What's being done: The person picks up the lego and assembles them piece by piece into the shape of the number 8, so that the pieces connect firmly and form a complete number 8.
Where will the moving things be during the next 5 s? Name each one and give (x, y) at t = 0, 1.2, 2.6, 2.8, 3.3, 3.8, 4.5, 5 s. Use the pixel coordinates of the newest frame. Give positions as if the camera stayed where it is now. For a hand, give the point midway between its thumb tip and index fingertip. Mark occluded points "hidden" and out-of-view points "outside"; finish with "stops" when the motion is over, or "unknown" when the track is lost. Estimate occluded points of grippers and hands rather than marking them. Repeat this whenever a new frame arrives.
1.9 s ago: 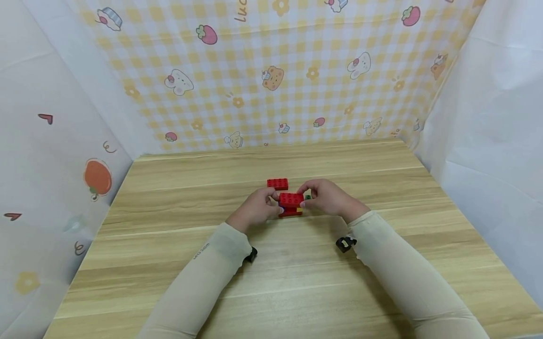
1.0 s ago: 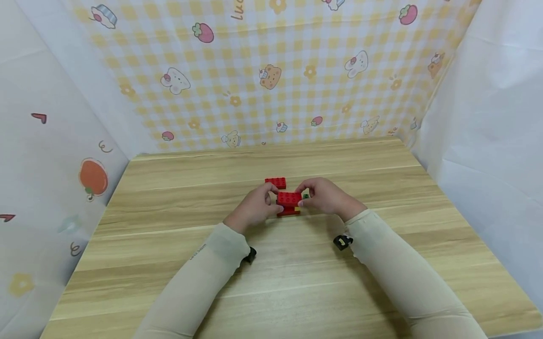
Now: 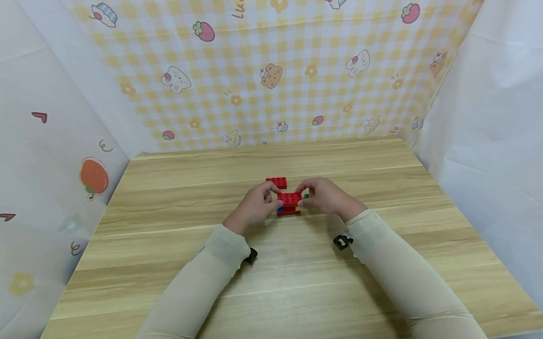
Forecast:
left hand: (279, 199) (279, 202) (278, 203) (278, 203) (266, 193) (255, 192) stops

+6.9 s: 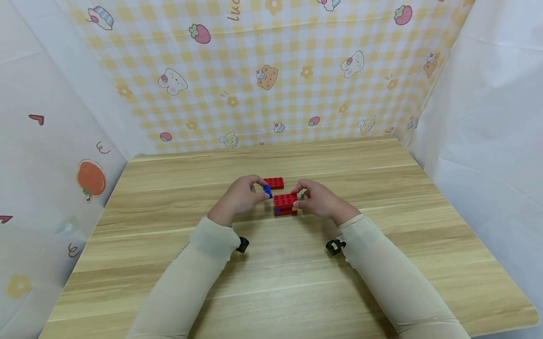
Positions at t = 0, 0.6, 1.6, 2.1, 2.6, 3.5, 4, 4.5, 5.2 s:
left hand: (265, 191) (272, 195) (275, 197) stops
right hand: (289, 200) (290, 200) (290, 200) (289, 200) (290, 201) (290, 201) (294, 192) (300, 193) (302, 200)

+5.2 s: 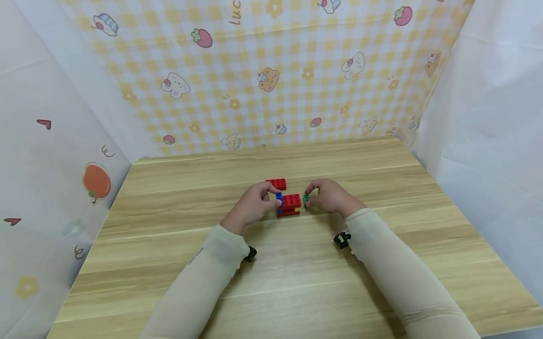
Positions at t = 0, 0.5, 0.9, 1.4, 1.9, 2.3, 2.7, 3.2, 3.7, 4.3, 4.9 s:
right hand: (304, 201) (304, 202) (304, 201) (304, 198) (305, 195) (303, 192) (299, 194) (296, 195) stops

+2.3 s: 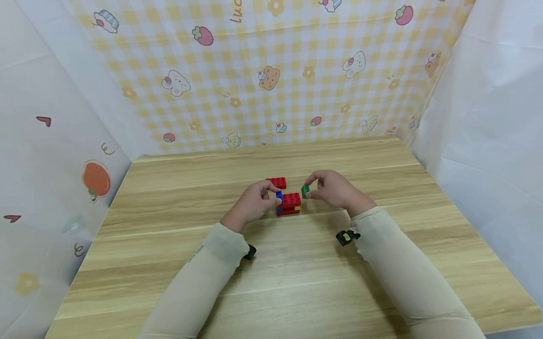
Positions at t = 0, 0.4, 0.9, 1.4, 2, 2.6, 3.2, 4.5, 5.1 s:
left hand: (278, 197) (278, 197) (278, 197) (278, 197) (278, 196) (278, 197) (278, 197) (265, 181) (266, 181)

